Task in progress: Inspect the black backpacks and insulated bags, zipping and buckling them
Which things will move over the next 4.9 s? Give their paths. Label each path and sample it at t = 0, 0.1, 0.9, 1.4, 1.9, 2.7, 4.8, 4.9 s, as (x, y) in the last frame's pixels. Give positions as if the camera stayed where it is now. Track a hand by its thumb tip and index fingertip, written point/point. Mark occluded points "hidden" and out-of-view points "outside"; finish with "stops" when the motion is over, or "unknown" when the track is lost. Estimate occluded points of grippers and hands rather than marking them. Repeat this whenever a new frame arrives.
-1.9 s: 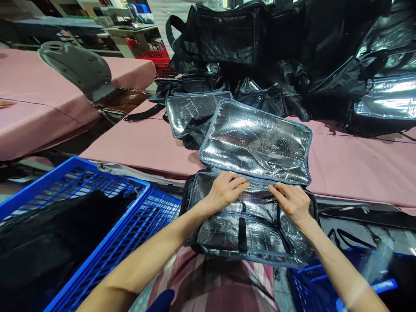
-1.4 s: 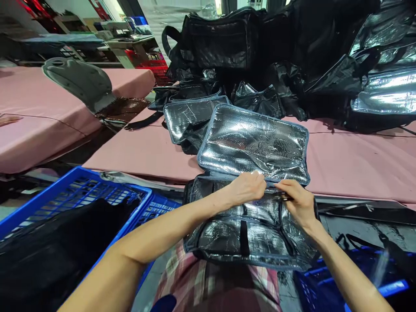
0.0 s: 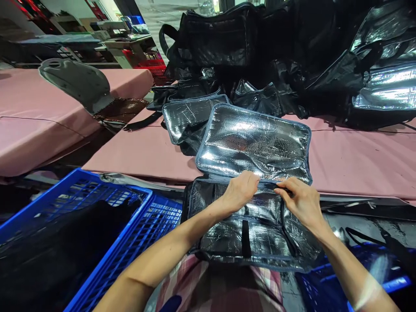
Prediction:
black insulated bag with silver foil lining: (252, 186) (252, 186) (251, 186) (251, 188) (251, 187) (258, 189) (211, 174) (212, 174)
small black thread snips: (273, 184) (274, 184) (270, 184) (263, 185) (265, 184) (287, 184) hidden hidden
left hand: (256, 180)/(257, 184) (255, 181)/(257, 184) (252, 180)/(254, 184) (253, 180)/(255, 184) (242, 189)/(242, 188) (261, 204)/(260, 208) (195, 192)/(198, 187) (195, 191)/(199, 186)
right hand: (279, 187)/(279, 186) (278, 187)/(278, 188) (277, 186)/(277, 186) (265, 186)/(267, 186) (269, 185)/(269, 185) (284, 183)/(288, 178) unknown

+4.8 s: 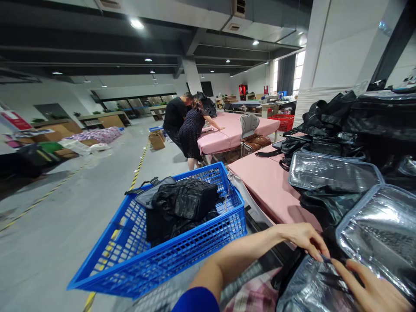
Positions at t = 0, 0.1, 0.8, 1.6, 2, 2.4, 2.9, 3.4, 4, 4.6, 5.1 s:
black insulated bag with silver foil lining: (358, 264) (359, 265) (363, 281) outside outside outside outside outside outside outside outside
small black thread snips: hidden hidden (345, 283) hidden hidden outside outside outside outside outside outside

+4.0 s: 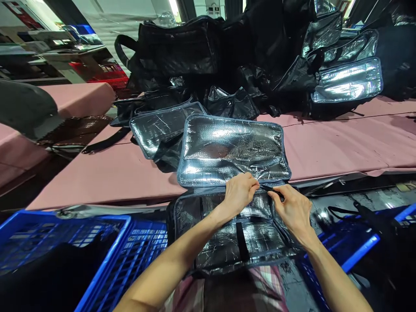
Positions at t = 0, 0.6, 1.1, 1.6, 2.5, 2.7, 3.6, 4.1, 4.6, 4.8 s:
black insulated bag with silver foil lining: (235, 192) (236, 191) (237, 190) (238, 190) (238, 191) (240, 191) (237, 195) (218, 192) stops
small black thread snips: (268, 189) (266, 187) (267, 186) (275, 183) (257, 186) (257, 178) (260, 182) (235, 173) (220, 167) (218, 170)
left hand: (257, 184)/(257, 187) (251, 181)/(251, 191) (246, 188)/(247, 188) (254, 187)/(254, 185) (234, 188)/(234, 187) (232, 187)/(230, 191) (185, 188)/(183, 197) (173, 164)/(169, 179) (192, 169)/(190, 172) (190, 166)/(186, 173)
right hand: (272, 190)/(274, 190) (269, 189)/(268, 191) (267, 186)/(260, 183) (272, 186)/(274, 181) (265, 186)/(257, 183) (255, 186)/(254, 189) (253, 189)/(254, 190) (231, 181)/(229, 183) (211, 176)/(221, 177) (210, 176)/(213, 170)

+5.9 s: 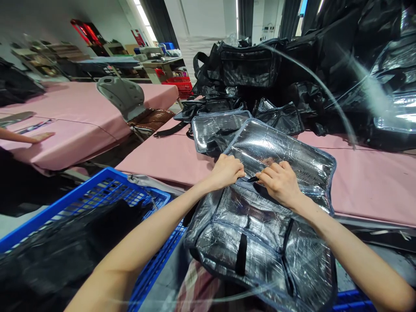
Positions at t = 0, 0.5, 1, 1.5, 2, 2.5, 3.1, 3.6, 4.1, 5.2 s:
black insulated bag with silver foil lining: (267, 203) (267, 203) (265, 203) (268, 205) (269, 205) (269, 204) (269, 206) (271, 206) (270, 205) (274, 208)
small black thread snips: (255, 179) (256, 180) (266, 178) (290, 191) (294, 192) (326, 209) (327, 224) (325, 223) (324, 224) (321, 224)
left hand: (245, 172)/(240, 176) (244, 171)/(239, 177) (242, 172)/(238, 177) (269, 188)/(265, 190) (268, 185)/(265, 190) unknown
right hand: (259, 177)/(259, 177) (259, 179)/(259, 177) (261, 180)/(261, 177) (282, 197)/(288, 201) (294, 194)/(294, 187) (331, 214)/(328, 209) (334, 229)/(327, 221) (332, 228)/(325, 221) (331, 228)/(325, 221) (330, 230)/(325, 228)

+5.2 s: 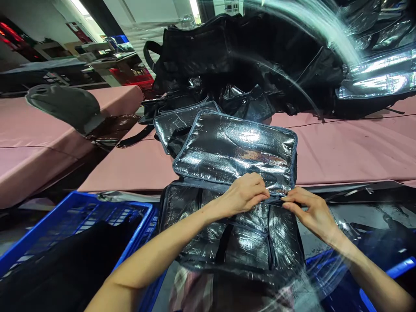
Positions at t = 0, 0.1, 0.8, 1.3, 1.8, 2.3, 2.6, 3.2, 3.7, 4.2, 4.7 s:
black insulated bag with silver foil lining: (233, 195) (235, 194) (242, 200) (243, 199) (244, 197) (251, 199) (255, 198) (254, 194) (256, 194) stops
small black thread snips: (280, 199) (289, 194) (253, 193) (228, 192) (219, 191) (216, 192) (216, 192) (222, 190) (191, 176) (193, 179) (189, 179)
left hand: (265, 196)/(264, 201) (240, 196)/(242, 211) (205, 191)/(209, 205) (202, 192)/(209, 204) (201, 191)/(208, 204) (200, 190)/(209, 204) (195, 192)/(204, 204) (146, 174)/(155, 186) (163, 174)/(160, 179) stops
right hand: (286, 203)/(283, 202) (284, 199)/(282, 188) (233, 203)/(232, 201) (228, 195)/(228, 189) (222, 193)/(221, 187) (218, 190)/(220, 188) (218, 190)/(219, 189) (219, 192)/(221, 191) (191, 177)/(195, 175) (194, 180)/(196, 175) (190, 175)/(194, 175)

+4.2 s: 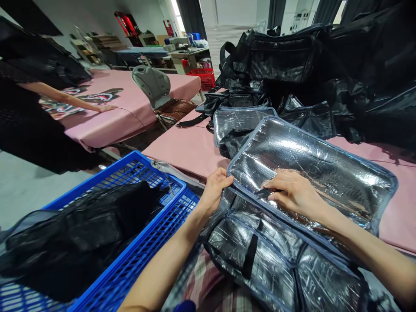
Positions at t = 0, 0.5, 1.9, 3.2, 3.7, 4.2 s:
black insulated bag with silver foil lining: (294, 221) (294, 223) (274, 216) (291, 217) (274, 224) (261, 213)
small black thread snips: (264, 192) (262, 191) hidden hidden hidden outside

